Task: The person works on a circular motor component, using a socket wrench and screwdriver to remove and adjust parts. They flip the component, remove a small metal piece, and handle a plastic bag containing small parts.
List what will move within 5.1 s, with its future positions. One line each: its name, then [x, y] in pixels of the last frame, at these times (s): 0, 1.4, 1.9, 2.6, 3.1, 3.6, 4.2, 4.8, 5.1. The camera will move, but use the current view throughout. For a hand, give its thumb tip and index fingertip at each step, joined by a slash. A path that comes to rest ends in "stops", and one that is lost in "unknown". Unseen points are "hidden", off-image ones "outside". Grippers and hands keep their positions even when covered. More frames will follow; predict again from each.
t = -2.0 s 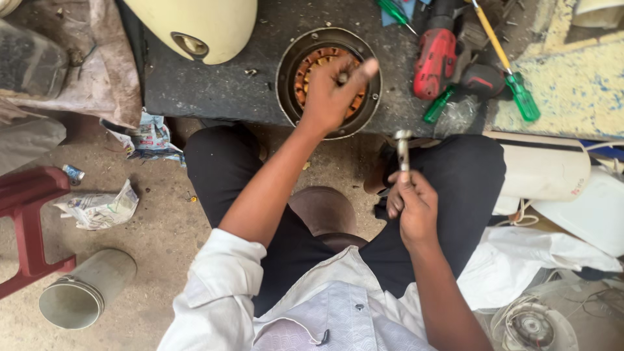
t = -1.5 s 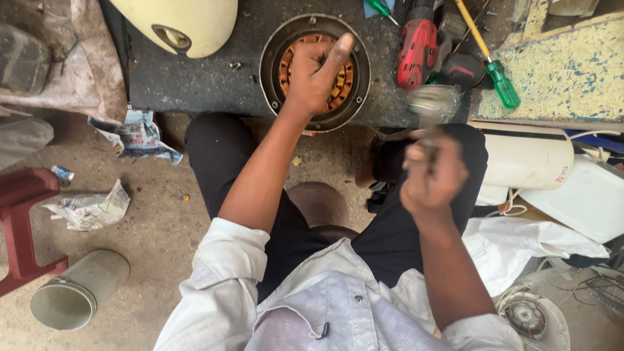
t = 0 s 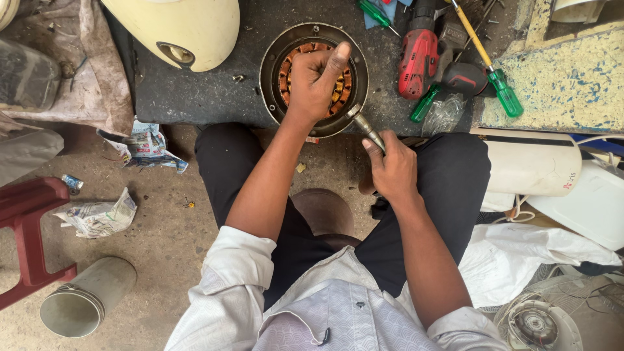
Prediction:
metal socket wrench: [367, 128] [397, 88] [370, 76] stops
left hand: [344, 51]/[328, 87] [229, 39]/[236, 53] [260, 48]/[252, 59] [264, 42]/[260, 53] [287, 68]/[279, 53] [268, 44]/[274, 61] [261, 44]/[269, 74] [270, 65]/[269, 93] [275, 64]/[264, 94]
right hand: [366, 140]/[375, 143] [394, 108]/[395, 98] [411, 32]/outside outside [392, 34]/[363, 29] [368, 38]/[356, 37] [355, 32]/[355, 14] [353, 41]/[349, 23] [354, 44]/[351, 22]

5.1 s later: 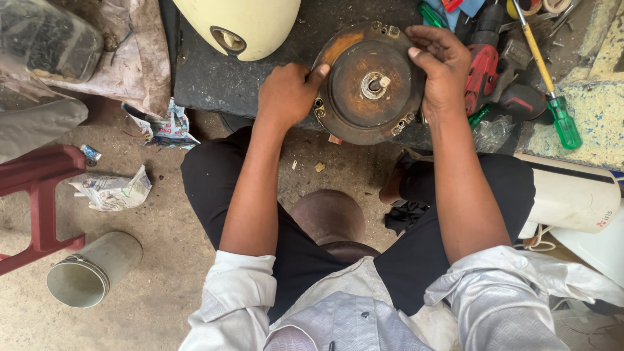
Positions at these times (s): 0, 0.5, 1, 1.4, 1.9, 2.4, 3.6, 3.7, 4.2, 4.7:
left hand: [326, 65]/[307, 93] [330, 76]/[305, 104] [325, 75]/[308, 91] [327, 78]/[303, 91] [344, 78]/[315, 40] [345, 70]/[314, 40] [295, 47]/[318, 30] stops
right hand: [412, 54]/[414, 31] [409, 55]/[412, 28] [412, 60]/[410, 34] [416, 54]/[417, 29] [392, 91]/[412, 73] [382, 91]/[412, 62] [343, 127]/[375, 52] [343, 125]/[378, 54] [338, 123]/[384, 48] [340, 120]/[386, 48]

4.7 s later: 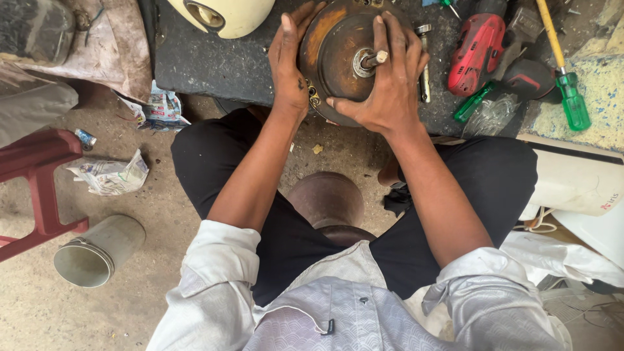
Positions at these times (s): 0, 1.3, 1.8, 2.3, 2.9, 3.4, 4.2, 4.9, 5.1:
left hand: [283, 25]/[311, 2] [290, 30]/[312, 7] [303, 26]/[314, 11] [283, 24]/[277, 15] [268, 52]/[266, 41] [322, 111]/[316, 114] [322, 122]/[333, 114] stops
right hand: [335, 102]/[381, 21] [346, 111]/[359, 39] [354, 114]/[363, 41] [357, 116]/[353, 31] [412, 101]/[432, 70] [409, 90]/[425, 65] [405, 90]/[420, 64] [461, 108]/[476, 92] [500, 100]/[528, 78]

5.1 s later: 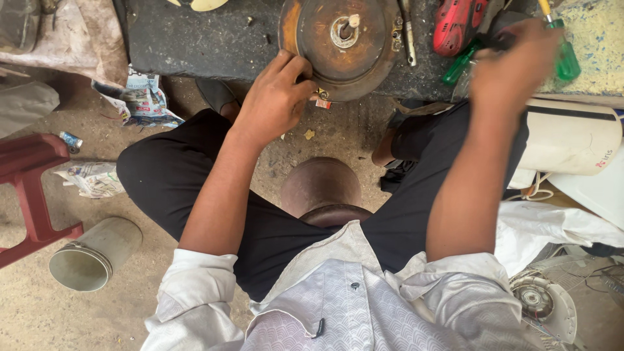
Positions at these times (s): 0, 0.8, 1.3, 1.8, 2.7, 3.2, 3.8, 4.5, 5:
green screwdriver handle: [564, 54] [548, 60] [533, 67] [495, 64] [500, 115] [525, 85] [514, 95] [500, 98] [513, 73]
yellow screwdriver shaft: [545, 8] [451, 56] [382, 91] [358, 98] [376, 119] [389, 103] [391, 102] [383, 108] [388, 101]
left hand: [303, 97]/[313, 88] [310, 92]/[315, 85] [313, 101]/[319, 83] [314, 100]/[321, 84] [340, 103]/[289, 28] [342, 102]/[288, 30] [344, 102]/[292, 39] [311, 74]/[304, 71] [311, 74]/[304, 71]
right hand: [488, 64]/[515, 38] [542, 73]/[577, 57] [464, 93]/[550, 44] [406, 81]/[516, 15] [429, 114]/[537, 57] [435, 108]/[534, 69] [445, 108]/[532, 75] [442, 108]/[530, 74] [441, 103]/[530, 60]

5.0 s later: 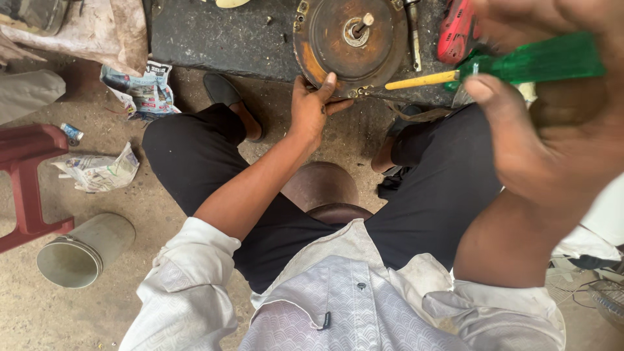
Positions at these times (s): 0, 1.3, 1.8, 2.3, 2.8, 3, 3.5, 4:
green screwdriver handle: [534, 60] [585, 103] [586, 107] [562, 49] [497, 11] [463, 53] [429, 96] [420, 97]
yellow screwdriver shaft: [420, 81] [468, 88] [467, 91] [416, 58] [381, 88] [378, 108] [278, 52] [281, 56]
small dark screw: [284, 38] [292, 24] [301, 32] hidden hidden hidden hidden hidden
left hand: [330, 73]/[322, 71] [291, 27]/[289, 17] [293, 33]/[297, 27] [297, 47]/[295, 36] [358, 111]/[366, 111] [354, 112]/[352, 123] [298, 50]/[308, 54] [298, 50]/[309, 54]
right hand: [470, 83]/[563, 30] [545, 123]/[569, 98] [538, 125]/[565, 103] [497, 74]/[531, 41] [445, 60]/[493, 26] [463, 68]/[518, 42] [438, 86]/[450, 81] [434, 89]/[437, 86]

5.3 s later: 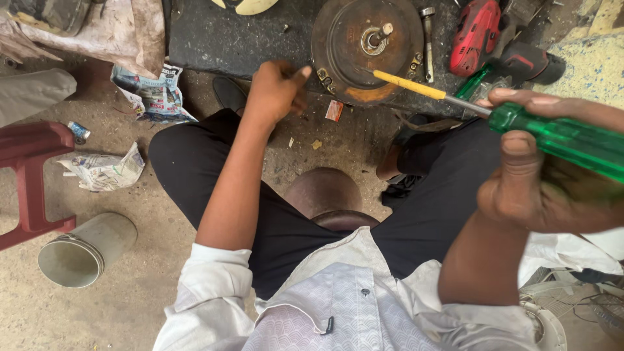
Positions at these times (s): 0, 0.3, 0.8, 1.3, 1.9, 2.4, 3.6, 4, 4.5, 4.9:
rusty round motor cover: [368, 47] [361, 49] [362, 47] [361, 47] [339, 48] [346, 46] [355, 47] stops
green screwdriver handle: [561, 138] [536, 138] [515, 119] [500, 112] [399, 73] [403, 107] [481, 72] [481, 83] [476, 67] [496, 102]
yellow screwdriver shaft: [411, 86] [380, 90] [379, 98] [373, 95] [351, 88] [348, 100] [373, 96] [374, 99] [373, 96] [379, 100]
left hand: [311, 70]/[305, 74] [327, 67]/[323, 70] [329, 87]/[326, 76] [329, 89]/[325, 76] [332, 92]/[328, 79] [327, 68]/[332, 75] [319, 49]/[321, 66] stops
right hand: [512, 130]/[589, 128] [474, 132]/[556, 132] [458, 117]/[579, 115] [440, 106]/[586, 92] [384, 100]/[423, 54] [374, 102]/[397, 53] [425, 93]/[505, 20] [429, 94]/[491, 34] [438, 89]/[505, 32] [436, 100]/[507, 44]

